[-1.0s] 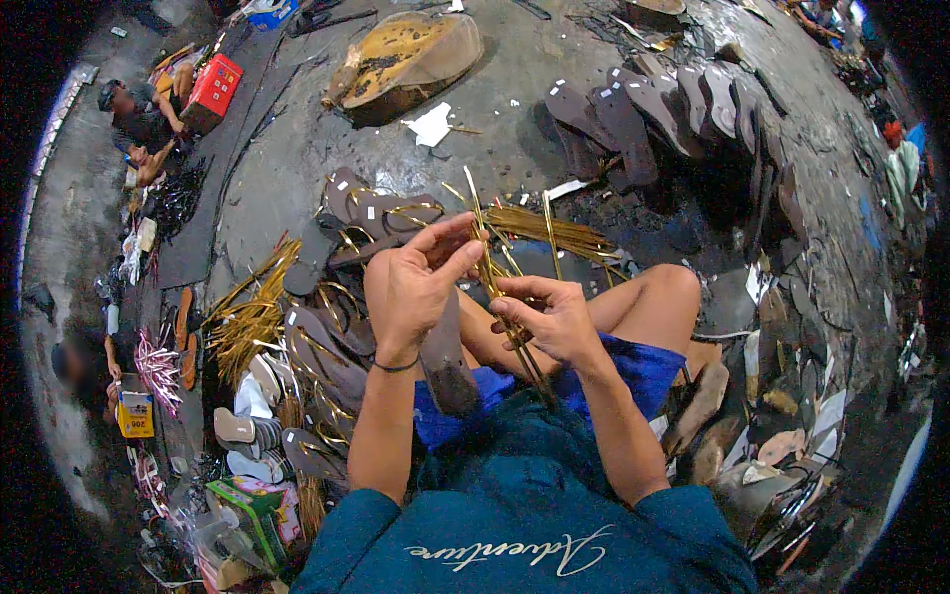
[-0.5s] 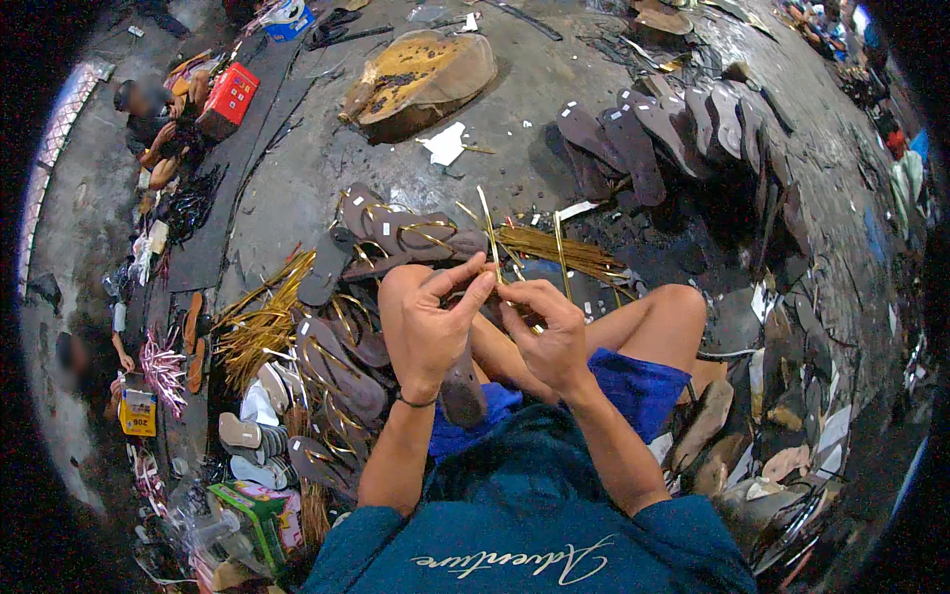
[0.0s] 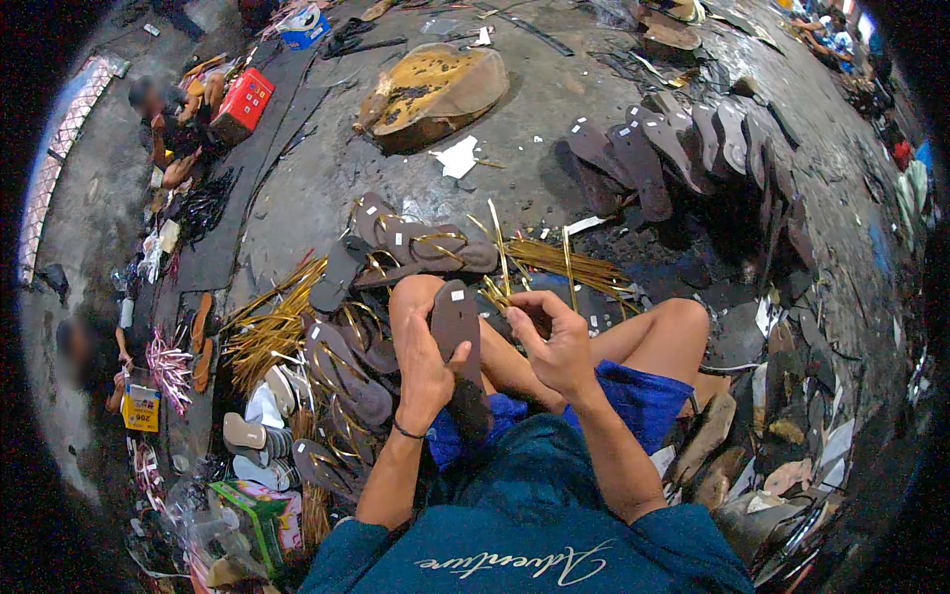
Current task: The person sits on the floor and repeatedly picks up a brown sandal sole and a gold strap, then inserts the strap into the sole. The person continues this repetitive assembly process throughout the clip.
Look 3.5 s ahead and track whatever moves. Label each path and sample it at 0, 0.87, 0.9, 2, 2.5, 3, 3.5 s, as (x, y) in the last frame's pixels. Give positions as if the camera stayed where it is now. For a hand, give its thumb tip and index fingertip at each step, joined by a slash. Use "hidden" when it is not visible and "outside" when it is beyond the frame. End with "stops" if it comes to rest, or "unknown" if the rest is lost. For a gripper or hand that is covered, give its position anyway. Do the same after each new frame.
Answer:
brown sandal sole: (459, 350) (484, 336) (483, 336) (525, 347) (512, 291) (499, 249) (499, 263)
gold sandal strap: (500, 300) (515, 315) (516, 316) (561, 350) (550, 266) (566, 211) (558, 227)
left hand: (464, 340)/(423, 299) (485, 354)/(484, 323) (483, 354)/(482, 324) (520, 359)/(524, 331) (511, 339)/(490, 315) (512, 310)/(500, 280) (516, 324)/(499, 289)
right hand: (513, 314)/(514, 307) (505, 331)/(513, 318) (502, 331)/(509, 318) (554, 355)/(550, 339) (565, 281)/(572, 278) (550, 314)/(553, 304) (540, 324)/(549, 318)

